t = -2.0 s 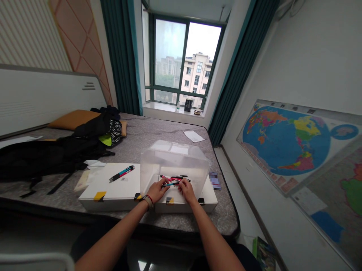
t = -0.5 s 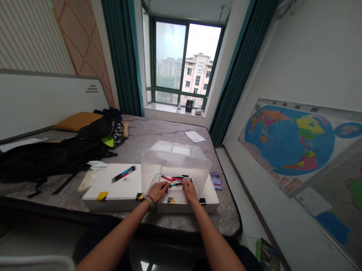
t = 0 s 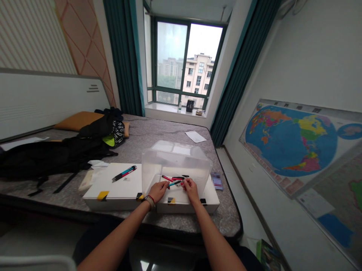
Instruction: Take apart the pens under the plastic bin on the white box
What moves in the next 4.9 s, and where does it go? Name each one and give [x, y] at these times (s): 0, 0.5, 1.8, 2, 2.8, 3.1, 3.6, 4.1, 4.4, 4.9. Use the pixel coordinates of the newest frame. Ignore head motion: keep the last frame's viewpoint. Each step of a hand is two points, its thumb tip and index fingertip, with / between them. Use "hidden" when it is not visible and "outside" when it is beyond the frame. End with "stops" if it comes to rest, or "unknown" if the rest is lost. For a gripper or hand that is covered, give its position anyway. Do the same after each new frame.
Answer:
teal and black pen: [175, 183] [173, 181] [167, 177] [166, 176] [166, 181] stops
left hand: [169, 182]/[169, 189] [168, 180]/[169, 186] [167, 189]/[172, 176] [167, 191]/[170, 174] [171, 188]/[173, 180] [169, 183]/[171, 182] stops
right hand: [185, 180]/[184, 182] [184, 183]/[184, 177] [179, 184]/[178, 184] [177, 186]/[175, 186] [179, 184]/[178, 186] [178, 185]/[179, 185] [179, 184]/[178, 188] stops

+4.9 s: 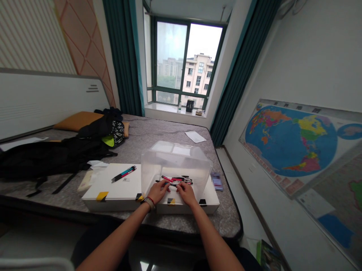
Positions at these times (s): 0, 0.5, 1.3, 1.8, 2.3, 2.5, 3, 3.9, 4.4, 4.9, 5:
left hand: [170, 184]/[171, 184] [170, 184]/[171, 184] [169, 183]/[170, 184] [169, 183]/[169, 184] [167, 184]/[168, 184] [163, 183]/[167, 182] [163, 183]/[167, 180] [172, 188]/[174, 184] stops
right hand: [178, 186]/[177, 189] [179, 185]/[176, 186] [178, 187]/[177, 186] [183, 184]/[182, 182] [186, 184]/[184, 182] [187, 184]/[185, 181] [189, 186]/[187, 177] [179, 184]/[179, 189] [180, 184]/[179, 186] stops

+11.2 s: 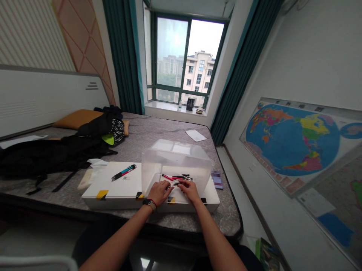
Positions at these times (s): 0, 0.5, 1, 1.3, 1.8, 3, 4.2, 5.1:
right hand: [179, 185]/[178, 181] [179, 184]/[179, 182] [182, 182]/[183, 182] [184, 182]/[185, 175] [187, 183]/[188, 174] [178, 186]/[174, 185] [185, 181]/[185, 176] [178, 186]/[175, 184]

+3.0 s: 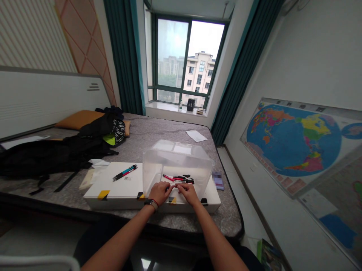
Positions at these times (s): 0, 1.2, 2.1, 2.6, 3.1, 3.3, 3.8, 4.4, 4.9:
teal and black pen: [169, 187] [169, 187] [169, 186] [169, 187] [168, 187] [168, 187] [166, 185] [165, 180] [169, 181]
left hand: [173, 186]/[169, 190] [173, 186]/[169, 190] [171, 187]/[173, 185] [172, 187]/[173, 185] [171, 186]/[170, 188] [171, 187]/[170, 189] [167, 187]/[170, 183] [165, 177]/[163, 175] [166, 178]/[165, 177]
right hand: [179, 187]/[176, 185] [186, 182]/[186, 176] [180, 186]/[176, 185] [181, 184]/[179, 181] [184, 182]/[188, 174] [184, 182]/[187, 174] [185, 183]/[184, 177] [184, 183]/[182, 185] [177, 189]/[177, 180]

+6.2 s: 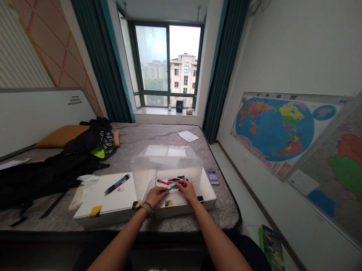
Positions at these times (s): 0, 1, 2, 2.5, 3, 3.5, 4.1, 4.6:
teal and black pen: [171, 187] [174, 184] [177, 178] stops
left hand: [168, 192]/[168, 190] [167, 188]/[167, 190] [165, 186]/[166, 190] [165, 178]/[165, 179] [154, 197]/[156, 191] [119, 206]/[121, 197] [118, 190]/[120, 187] [117, 190]/[123, 188]
right hand: [177, 184]/[177, 183] [180, 181]/[180, 181] [178, 184]/[177, 184] [178, 184]/[178, 185] [177, 184]/[178, 187] [174, 190]/[173, 192] stops

